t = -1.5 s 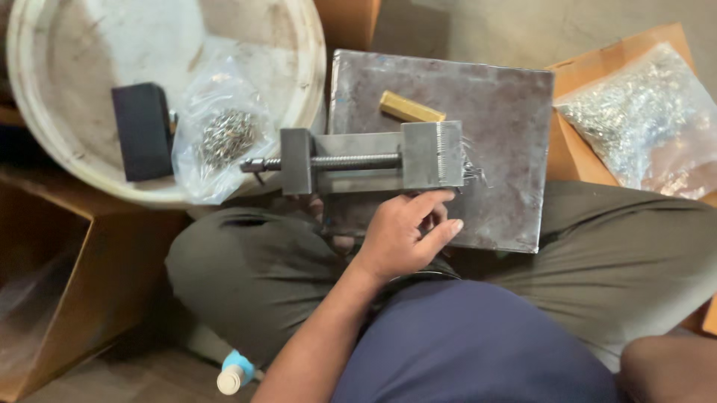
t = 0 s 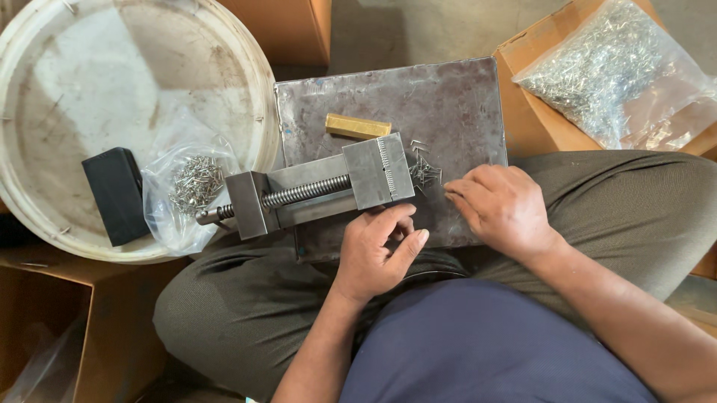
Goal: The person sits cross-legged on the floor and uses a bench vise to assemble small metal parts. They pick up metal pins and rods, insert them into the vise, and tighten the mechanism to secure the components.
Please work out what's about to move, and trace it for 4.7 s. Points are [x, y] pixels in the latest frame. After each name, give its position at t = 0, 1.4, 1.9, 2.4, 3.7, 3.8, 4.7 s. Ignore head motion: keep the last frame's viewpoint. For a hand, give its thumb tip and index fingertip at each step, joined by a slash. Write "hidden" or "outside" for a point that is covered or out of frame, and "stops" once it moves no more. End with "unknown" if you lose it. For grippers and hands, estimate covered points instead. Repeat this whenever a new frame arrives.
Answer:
small bent metal pin: hidden [441, 208] [434, 232] [431, 226] [408, 196] stops
left hand: [424, 233]/[415, 214] [421, 234]/[414, 212] [427, 241]/[421, 231] [423, 236]/[420, 234] [428, 243]/[418, 211] [430, 243]/[418, 211] [426, 242]/[415, 220]
right hand: [450, 196]/[449, 189] [452, 206]/[451, 195] [445, 233]/[444, 233] [441, 230]/[441, 221] [415, 203]/[412, 192] [416, 202]/[413, 192] [464, 162]/[462, 151]

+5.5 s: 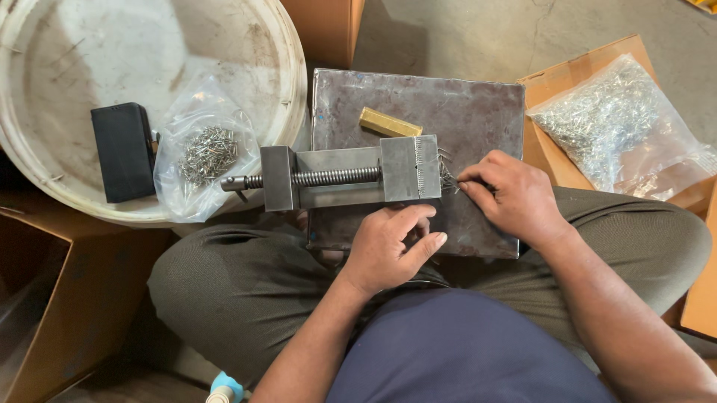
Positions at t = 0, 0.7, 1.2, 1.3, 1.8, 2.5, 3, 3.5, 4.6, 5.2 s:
small bent metal pin: [457, 187] [446, 229] [441, 226] [438, 225] [428, 194] [423, 191] [423, 189] [424, 192] hidden hidden
left hand: [442, 237]/[434, 216] [440, 234]/[435, 215] [434, 227]/[430, 229] [431, 226]/[428, 229] [433, 231]/[427, 206] [433, 232]/[430, 204] [433, 232]/[429, 207] [430, 234]/[430, 204] [433, 239]/[424, 232] [437, 241]/[427, 231]
right hand: [462, 186]/[464, 179] [460, 228]/[455, 232] [455, 237]/[449, 226] [450, 234]/[450, 226] [443, 195]/[445, 187] [431, 197]/[432, 186] [433, 195]/[427, 181] [454, 212]/[452, 198] [464, 207]/[461, 197] [457, 209]/[457, 201]

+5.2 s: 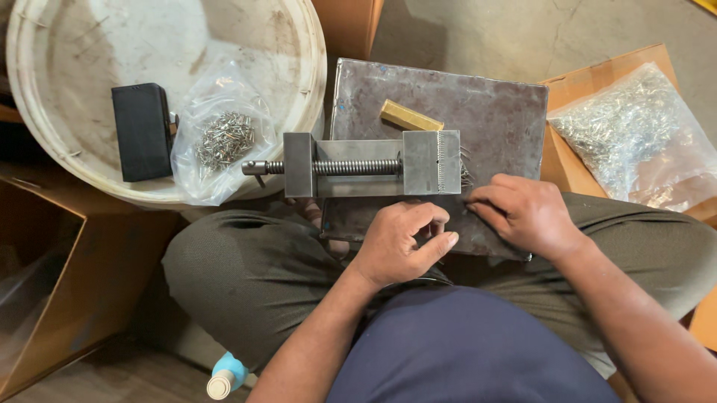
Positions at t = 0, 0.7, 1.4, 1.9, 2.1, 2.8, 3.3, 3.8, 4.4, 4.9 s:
steel screw vise: [369, 165] [369, 165] [369, 165] [369, 165] [369, 165] [369, 165] [363, 163] [360, 166] [355, 167] [338, 167]
small bent metal pin: [465, 206] [451, 221] [445, 190] [441, 191] [440, 189] [442, 191] hidden hidden hidden hidden
left hand: [453, 238]/[443, 228] [447, 224]/[445, 227] [434, 199]/[384, 160] [436, 200]/[382, 161] [435, 200]/[383, 161] [435, 199]/[382, 161] [430, 193]/[382, 158] [429, 195]/[388, 158] [259, 197]/[205, 183] [219, 144]/[218, 137]
right hand: [472, 208]/[472, 200] [461, 236]/[462, 223] [456, 192]/[459, 182] [451, 198]/[451, 184] [448, 196]/[449, 185] [474, 188]/[477, 175] [472, 208]/[473, 195] [466, 216]/[467, 201] [467, 225]/[468, 209] [462, 223]/[463, 209]

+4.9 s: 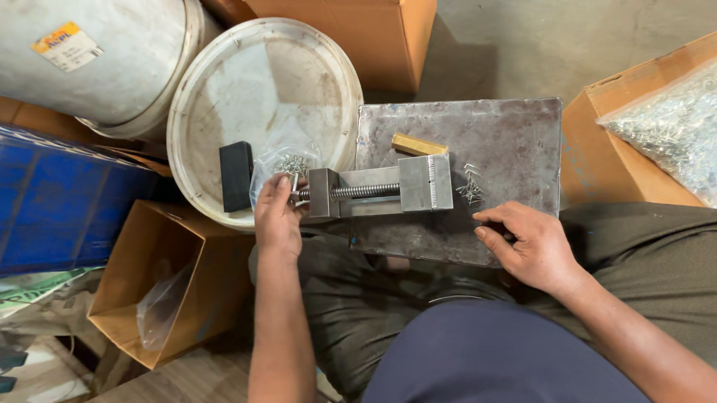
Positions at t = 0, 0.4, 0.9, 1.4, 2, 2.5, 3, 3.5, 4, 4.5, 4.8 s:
steel screw vise: [378, 188] [380, 192] [383, 192] [383, 190] [385, 196] [388, 202] [387, 214] [386, 191] [388, 184] [383, 192] [388, 193]
brass hexagonal bar: [420, 146] [420, 146] [420, 146] [420, 146] [420, 146] [420, 146] [420, 146] [420, 146] [423, 136] [474, 115] [442, 133]
left hand: [284, 181]/[285, 176] [284, 203]/[278, 195] [291, 219]/[284, 211] [310, 164]/[307, 187] [312, 171]/[307, 191] [319, 174]/[315, 201] [309, 183]/[306, 204] [309, 166]/[308, 182] [456, 218]/[394, 158] [453, 220]/[419, 148] [439, 214]/[421, 153]
right hand: [480, 232]/[480, 218] [479, 231]/[480, 217] [479, 231]/[480, 220] [481, 230]/[481, 219] [386, 234]/[378, 151] [390, 217]/[383, 157] [392, 213]/[390, 177] [383, 211]/[377, 156] [415, 152]/[421, 129] [488, 70]/[478, 79] [460, 70]/[457, 116]

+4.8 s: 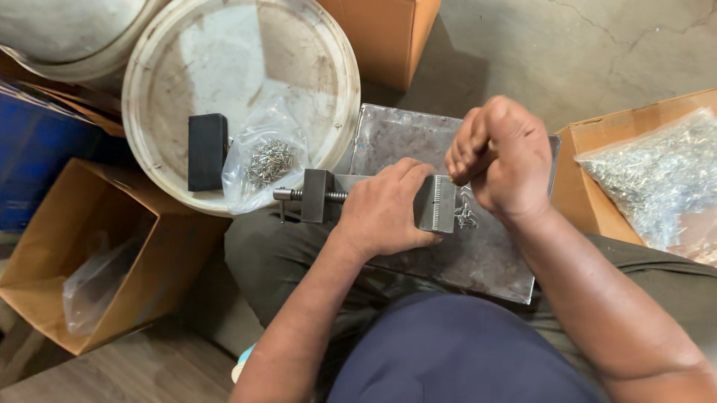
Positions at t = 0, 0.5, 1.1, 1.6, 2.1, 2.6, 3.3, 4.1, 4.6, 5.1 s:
brass hexagonal bar: [475, 166] hidden hidden hidden hidden hidden hidden hidden hidden [440, 133]
left hand: [437, 237]/[428, 171] [433, 221]/[427, 173] [425, 234]/[423, 179] [425, 229]/[421, 178] [427, 227]/[421, 177] [427, 228]/[420, 175] [426, 228]/[422, 173] [429, 231]/[421, 183] [426, 233]/[420, 181] [433, 236]/[426, 146]
right hand: [506, 102]/[487, 147] [465, 128]/[463, 163] [482, 152]/[474, 186] [473, 160]/[463, 189] [474, 187]/[464, 215] [463, 212]/[463, 236] [460, 195]/[460, 221] [459, 150]/[454, 183] [459, 141]/[446, 172] [415, 129]/[415, 110]

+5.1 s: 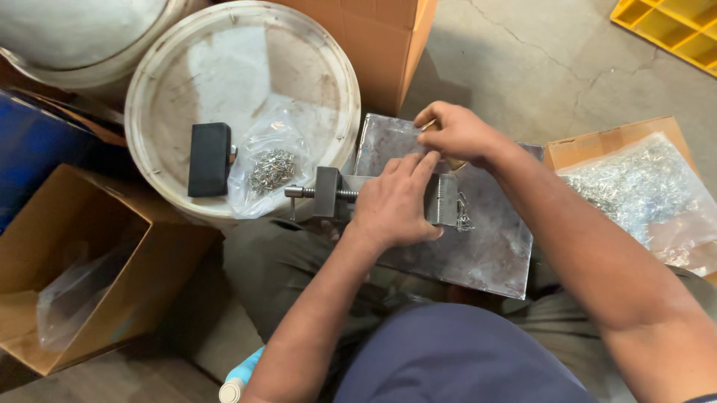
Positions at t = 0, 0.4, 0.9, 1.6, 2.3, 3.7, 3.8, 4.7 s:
brass hexagonal bar: [441, 143] [427, 153] stops
left hand: [439, 231]/[435, 148] [346, 200]/[306, 174] [270, 166]/[280, 155] [245, 153]/[260, 163] [322, 148]/[326, 151] [290, 165]/[303, 172] [291, 164]/[304, 171] [323, 233]/[342, 241]
right hand: [419, 138]/[419, 122] [410, 146]/[411, 130] [375, 234]/[388, 158] [398, 219]/[401, 177] [393, 217]/[402, 170] [432, 224]/[461, 158] [433, 224]/[461, 157] [437, 232]/[450, 154]

